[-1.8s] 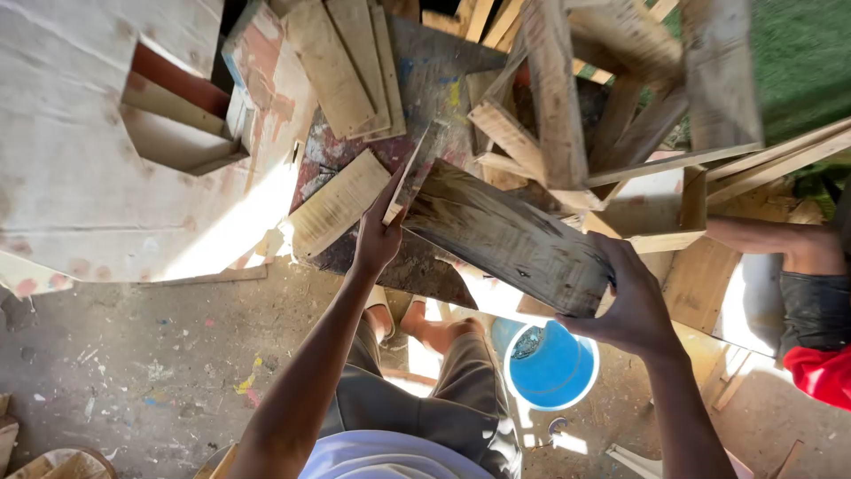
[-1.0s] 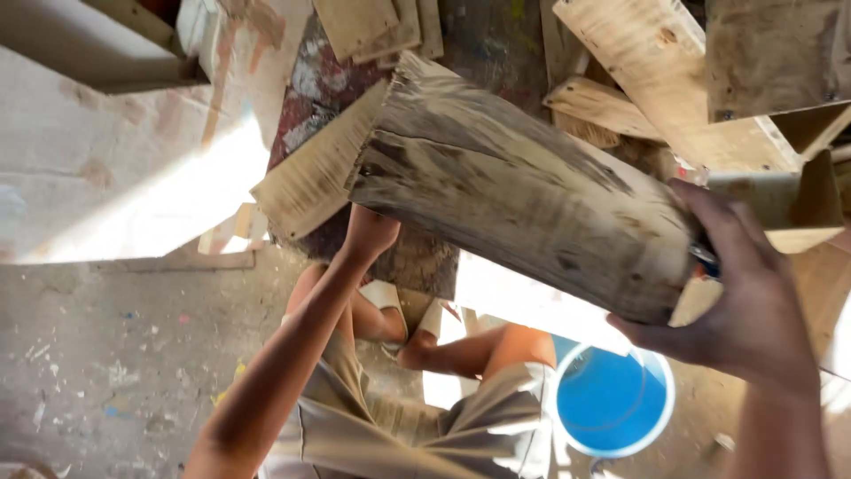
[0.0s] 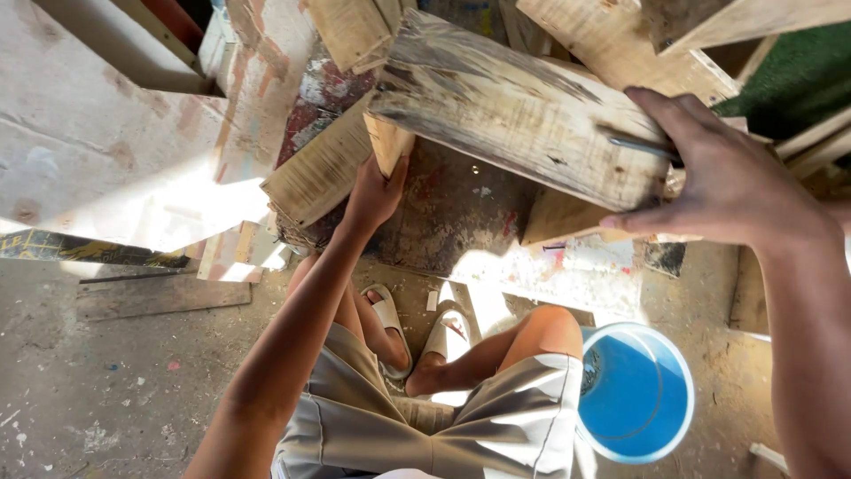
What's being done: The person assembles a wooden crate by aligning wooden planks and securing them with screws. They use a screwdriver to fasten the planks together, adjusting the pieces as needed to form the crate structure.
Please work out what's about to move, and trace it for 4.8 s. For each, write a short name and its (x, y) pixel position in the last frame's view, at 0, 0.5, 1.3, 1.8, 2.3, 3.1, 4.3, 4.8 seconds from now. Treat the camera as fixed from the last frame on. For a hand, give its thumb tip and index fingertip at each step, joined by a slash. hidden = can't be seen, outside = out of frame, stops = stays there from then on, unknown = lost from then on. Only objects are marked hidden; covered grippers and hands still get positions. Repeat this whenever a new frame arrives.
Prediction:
L-shaped wooden plank assembly: (521, 113) (525, 128) (532, 127) (529, 122) (534, 111) (523, 125) (526, 123) (530, 121)
short wooden plank with dark streak: (388, 137) (390, 177) (387, 184) (371, 183) (375, 189) (366, 189) (372, 208) (401, 272)
short pale wooden plank: (322, 165) (322, 165) (322, 165) (322, 165) (322, 165) (322, 165) (322, 165) (345, 150)
small metal screwdriver: (645, 146) (644, 161) (647, 170) (668, 160) (672, 162) (639, 172) (644, 177) (650, 168)
left hand: (408, 158)/(406, 160) (401, 166)/(395, 149) (396, 171)/(398, 169) (395, 169)/(391, 148) (395, 173)/(388, 143) (396, 170)/(382, 142) (404, 193)/(370, 145) (342, 228)/(291, 143)
right hand: (612, 230)/(631, 89) (621, 235)/(639, 102) (632, 239)/(646, 103) (629, 228)/(645, 106) (627, 227)/(652, 99) (624, 240)/(639, 104) (633, 245)/(644, 107) (634, 236)/(645, 105)

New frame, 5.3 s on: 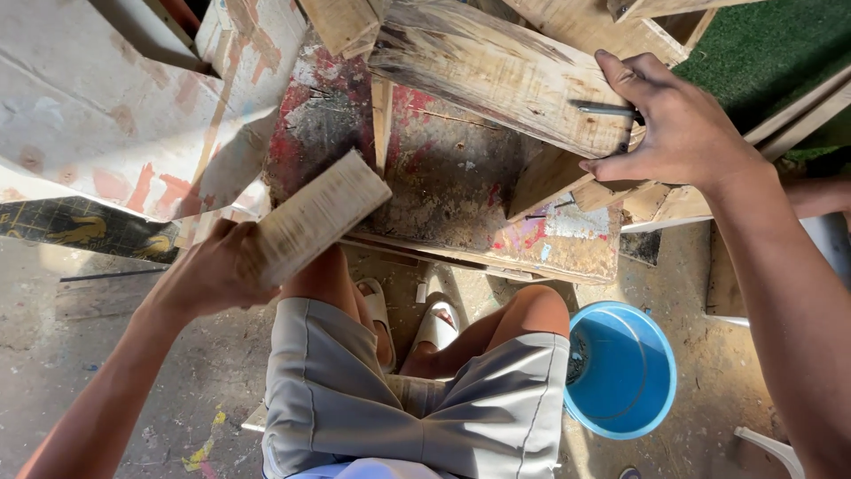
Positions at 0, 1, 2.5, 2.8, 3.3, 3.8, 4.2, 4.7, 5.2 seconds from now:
L-shaped wooden plank assembly: (503, 77) (504, 82) (514, 92) (510, 96) (507, 104) (505, 98) (504, 101) (522, 101) (526, 97)
short pale wooden plank: (316, 218) (451, 207) (467, 204) stops
small metal screwdriver: (612, 110) (614, 114) (645, 115) (643, 116) (641, 124) (633, 116) (635, 117) (656, 123) (663, 124)
left hand: (273, 295)/(259, 246) (411, 254)/(402, 184) (427, 240)/(418, 160) (423, 236)/(422, 158) stops
right hand: (602, 176)/(604, 56) (607, 178)/(599, 61) (609, 178)/(625, 69) (610, 185)/(615, 76) (609, 189)/(615, 78) (605, 184)/(607, 75) (605, 190)/(605, 76) (620, 196)/(624, 82) (626, 195)/(628, 84)

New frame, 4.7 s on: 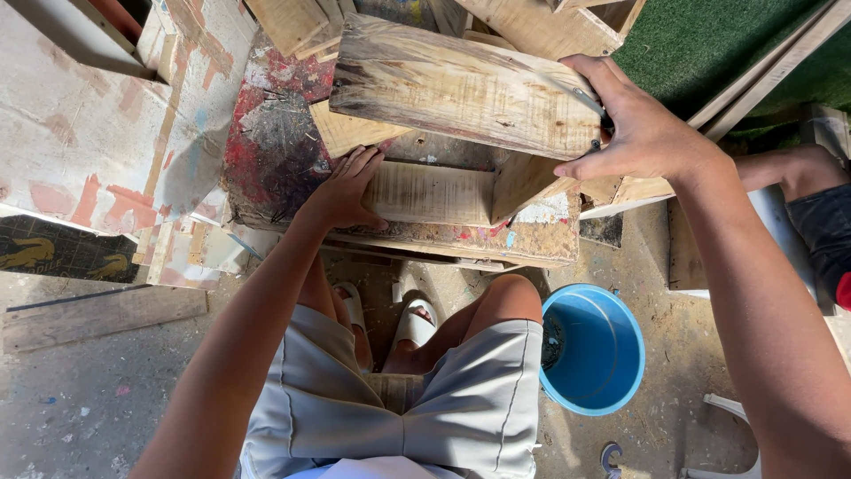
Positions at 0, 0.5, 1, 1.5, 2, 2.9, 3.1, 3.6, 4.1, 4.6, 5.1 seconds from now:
L-shaped wooden plank assembly: (467, 90) (470, 86) (477, 86) (484, 89) (489, 84) stops
right hand: (565, 176)/(560, 68) (570, 175)/(564, 69) (573, 178)/(570, 72) (570, 177)/(577, 67) (579, 176)/(582, 63) (581, 178)/(586, 68) (583, 177)/(591, 68) (583, 178)/(591, 70) (581, 177)/(591, 70) stops

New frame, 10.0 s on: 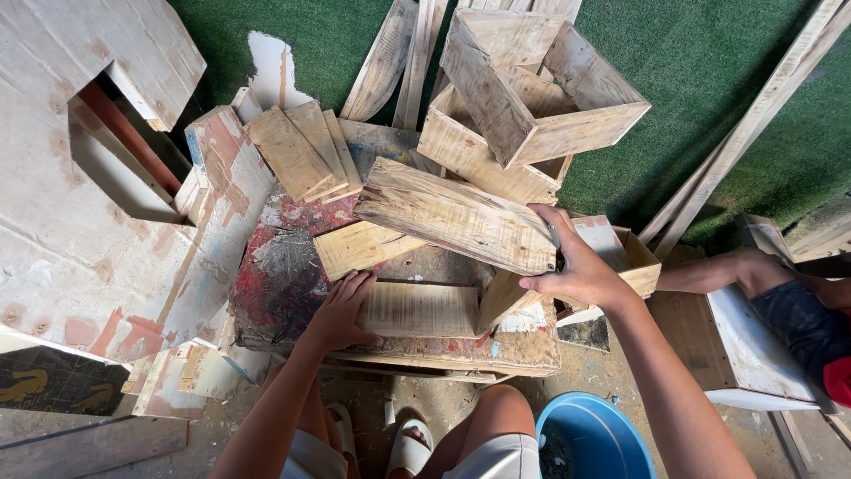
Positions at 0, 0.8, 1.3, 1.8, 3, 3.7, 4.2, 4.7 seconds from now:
L-shaped wooden plank assembly: (456, 217) (456, 214) (457, 217) (475, 223) (441, 256) (440, 255) (448, 257) (419, 269)
short wooden plank with dark streak: (366, 246) (366, 246) (366, 246) (366, 246) (366, 246) (386, 214) (248, 325) (399, 379)
short pale wooden plank: (416, 310) (416, 308) (413, 309) (369, 275) (338, 301) (338, 264) stops
small metal screwdriver: hidden hidden hidden (581, 237) (534, 261) (534, 258) (539, 258) (513, 263)
left hand: (384, 342)/(376, 277) (385, 341)/(376, 276) (419, 350)/(420, 280) (359, 318)/(358, 246) (353, 311)/(337, 232) (326, 268)/(326, 226) (232, 411)/(179, 377) (357, 456)/(333, 374)
right hand: (527, 286)/(529, 208) (526, 287)/(529, 208) (529, 288)/(530, 211) (560, 300)/(550, 209) (534, 311)/(511, 224) (535, 312)/(513, 224) (539, 321)/(512, 228) (515, 318)/(492, 234)

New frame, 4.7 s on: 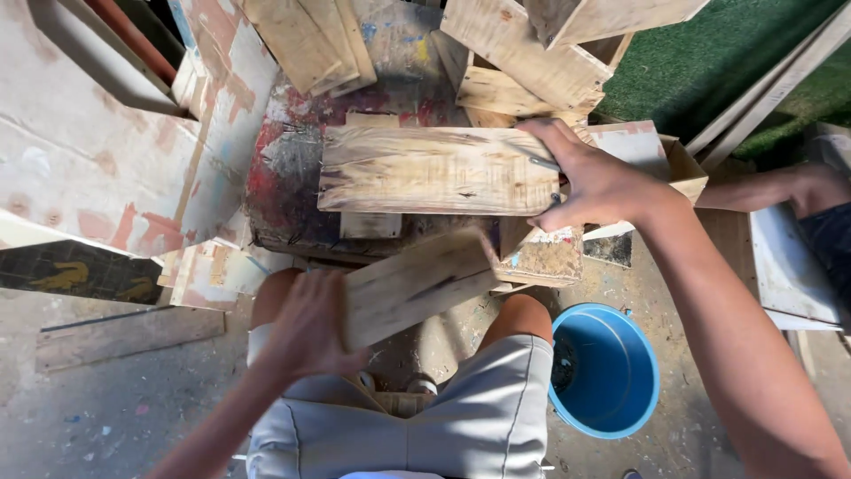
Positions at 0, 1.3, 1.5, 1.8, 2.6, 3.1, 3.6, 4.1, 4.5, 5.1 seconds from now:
L-shaped wooden plank assembly: (440, 170) (546, 145) (533, 155) (525, 167) (547, 160) (546, 160) (547, 156) (534, 160) (535, 167) (529, 170)
short wooden plank with dark streak: (415, 286) (452, 232) (444, 229) (450, 235) (454, 238) (454, 237) (454, 237) (462, 239) stops
left hand: (374, 354)/(349, 278) (393, 254)/(403, 197) (390, 258)/(395, 197) (395, 259)/(398, 202) (398, 267)/(405, 204) (399, 268)/(406, 204) (400, 267)/(406, 204) (405, 264)/(419, 202) stops
right hand: (546, 228)/(528, 129) (628, 227)/(636, 123) (621, 234)/(628, 137) (613, 245)/(621, 143) (614, 251)/(635, 155) (614, 251)/(636, 155) (617, 251)/(639, 155) (611, 252)/(629, 154) (613, 256)/(632, 158) (609, 258)/(625, 160)

